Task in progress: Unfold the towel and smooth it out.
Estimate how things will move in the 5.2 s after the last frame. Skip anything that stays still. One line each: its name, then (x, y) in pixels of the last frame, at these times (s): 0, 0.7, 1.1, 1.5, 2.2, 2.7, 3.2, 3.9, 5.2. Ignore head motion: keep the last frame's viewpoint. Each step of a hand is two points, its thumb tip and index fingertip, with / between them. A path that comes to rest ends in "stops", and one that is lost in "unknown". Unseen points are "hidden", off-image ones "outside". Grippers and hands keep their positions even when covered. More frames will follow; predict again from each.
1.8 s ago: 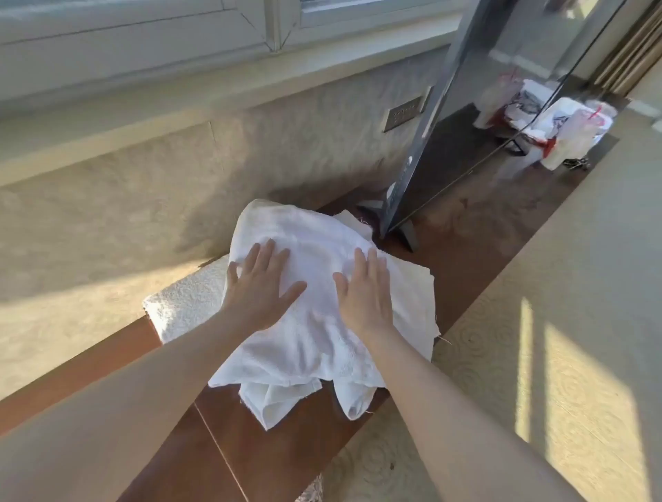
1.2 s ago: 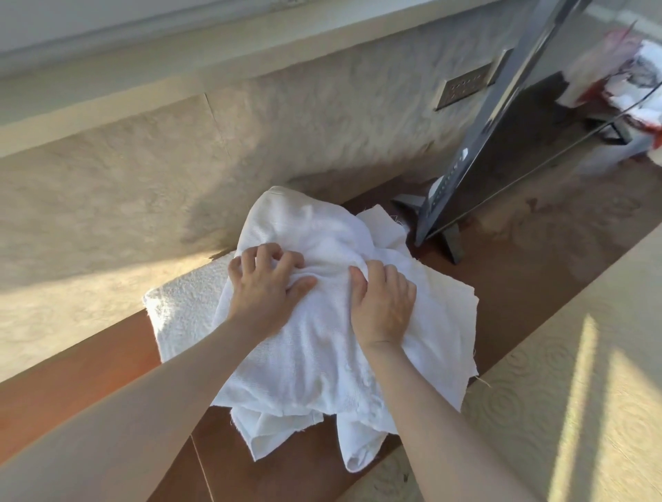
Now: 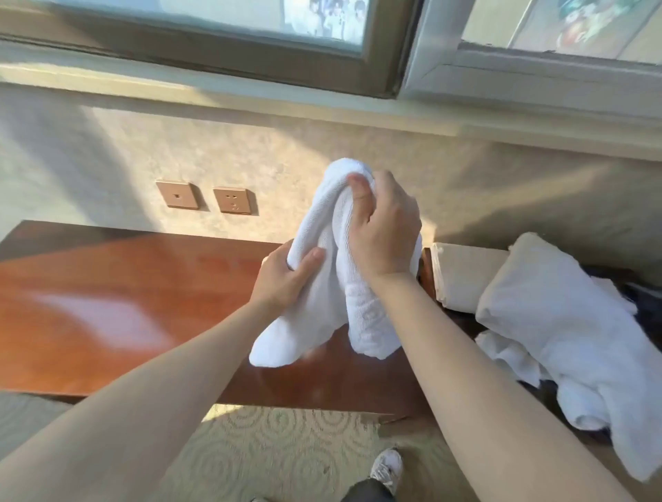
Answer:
white embroidered towel: (333, 264) (206, 262) (227, 294) (232, 294) (203, 303) (195, 311) (191, 311) (154, 303) (150, 304)
left hand: (321, 248)/(318, 262) (200, 250)/(178, 245) (203, 290)/(199, 296) (180, 282)/(166, 280) (156, 292)/(169, 289) (164, 289)/(163, 277) (121, 294)/(127, 280) (106, 254)/(112, 255) (98, 270)/(91, 277)
right hand: (362, 173)/(369, 202) (248, 231)/(261, 238) (260, 284)/(273, 274) (203, 288)/(214, 275) (169, 317)/(199, 298) (166, 341)/(201, 329) (139, 346)/(155, 377) (92, 347)/(101, 358) (54, 352)/(67, 361)

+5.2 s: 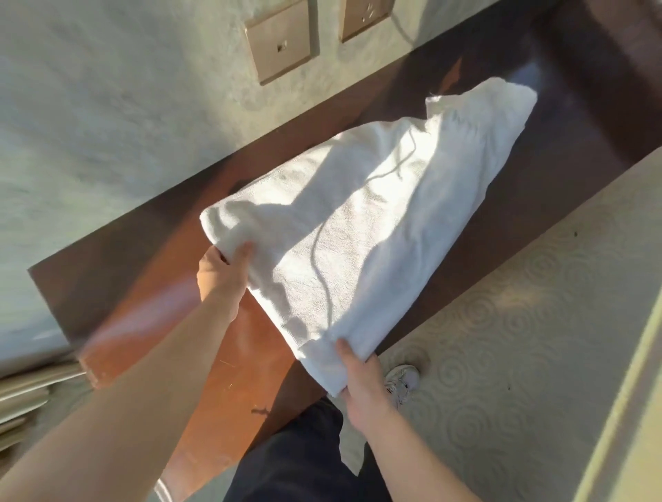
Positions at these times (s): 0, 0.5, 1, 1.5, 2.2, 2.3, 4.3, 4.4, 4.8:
white embroidered towel: (362, 226) (348, 227) (362, 218) (382, 203) (397, 206) (402, 206) hidden hidden (435, 173)
left hand: (251, 237)/(238, 253) (261, 268)/(230, 271) (353, 273)/(325, 246) (438, 194)/(424, 167) (445, 97)/(444, 93) (469, 96)/(448, 89) unknown
right hand: (332, 337)/(337, 334) (311, 340)/(315, 363) (404, 263)/(401, 282) (469, 198)/(451, 198) (525, 145)/(487, 157) (518, 147)/(485, 161) unknown

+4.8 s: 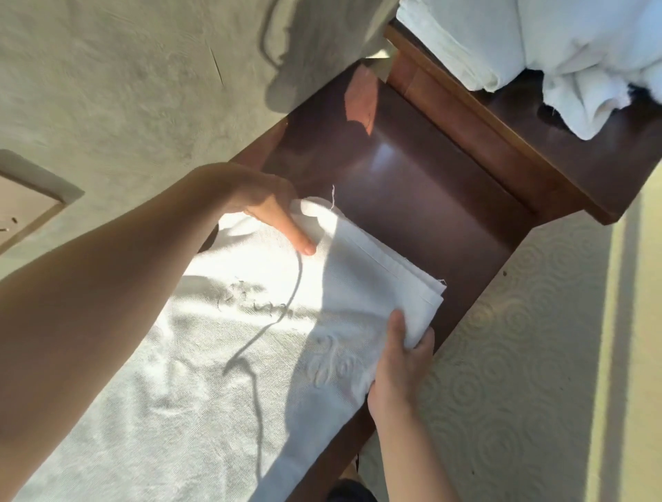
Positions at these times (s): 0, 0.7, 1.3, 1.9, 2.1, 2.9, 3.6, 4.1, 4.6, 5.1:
white embroidered towel: (207, 388) (205, 381) (203, 379) (203, 375) (206, 383) (167, 393) (194, 377) (202, 370) (201, 367) (192, 363)
right hand: (398, 305)/(403, 307) (401, 307)/(401, 318) (403, 306)/(404, 310) (406, 308)/(406, 314) (409, 309)/(436, 300) (296, 219)/(293, 213) (299, 196)/(314, 177) (292, 223)/(313, 207) (296, 203)/(302, 194) (301, 213)/(296, 209)

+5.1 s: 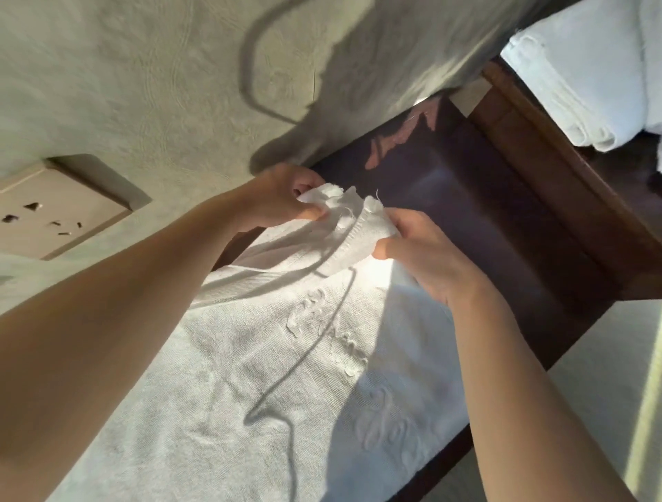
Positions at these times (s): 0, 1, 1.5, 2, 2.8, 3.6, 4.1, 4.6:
white embroidered towel: (228, 398) (205, 407) (199, 411) (199, 411) (197, 439) (222, 452) (223, 435) (219, 438)
left hand: (327, 217)/(326, 199) (244, 276)/(212, 281) (244, 276)/(228, 254) (297, 270)/(287, 240) (310, 340)/(278, 298) (351, 395)/(308, 351) (349, 395)/(308, 352) (264, 471)/(235, 425)
right hand: (373, 253)/(364, 244) (373, 201)/(389, 209) (357, 208)/(358, 197) (341, 211)/(344, 179) (319, 276)/(310, 237) (368, 373)/(365, 320) (378, 407)/(366, 357) (261, 469)/(248, 412)

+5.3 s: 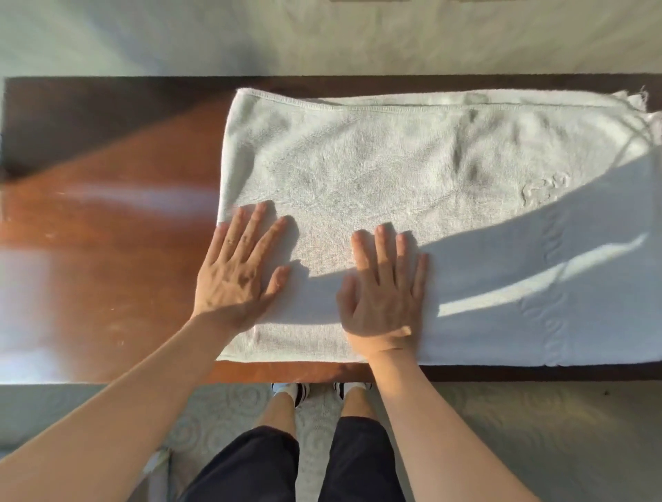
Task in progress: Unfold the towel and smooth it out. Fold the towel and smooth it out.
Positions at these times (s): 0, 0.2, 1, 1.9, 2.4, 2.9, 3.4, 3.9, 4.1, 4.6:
white embroidered towel: (434, 228) (434, 228) (434, 228) (434, 228) (434, 228) (434, 228) (434, 228) (434, 228) (446, 235) (437, 227)
left hand: (282, 264)/(274, 218) (298, 213)/(288, 166) (337, 180)/(349, 137) (476, 188)/(509, 164) (429, 198)/(455, 180) (323, 256)/(334, 213) (319, 286)/(300, 238) (588, 283)/(587, 231) (641, 235)/(645, 188) outside
right hand: (353, 273)/(367, 234) (351, 279)/(365, 234) (350, 277)/(365, 231) (346, 280)/(364, 233) (350, 279)/(366, 234) (353, 274)/(364, 234) (421, 275)/(441, 237) (613, 302)/(642, 276) (635, 305)/outside outside/(652, 263)

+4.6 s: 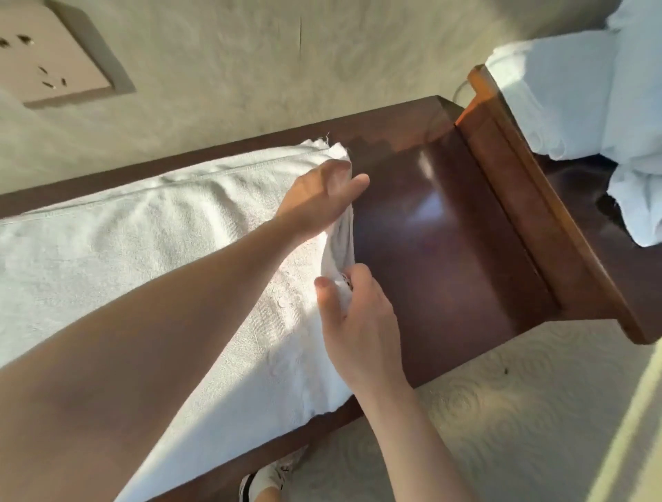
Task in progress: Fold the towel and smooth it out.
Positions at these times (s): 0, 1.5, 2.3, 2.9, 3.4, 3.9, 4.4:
white embroidered towel: (134, 321) (26, 370) outside outside outside (42, 361) (51, 355)
left hand: (367, 178)/(351, 168) outside outside outside outside outside (26, 391)/outside
right hand: (324, 274)/(334, 285) outside outside outside (55, 390)/(45, 361) (58, 378)/(65, 332) (97, 311)/(117, 260)

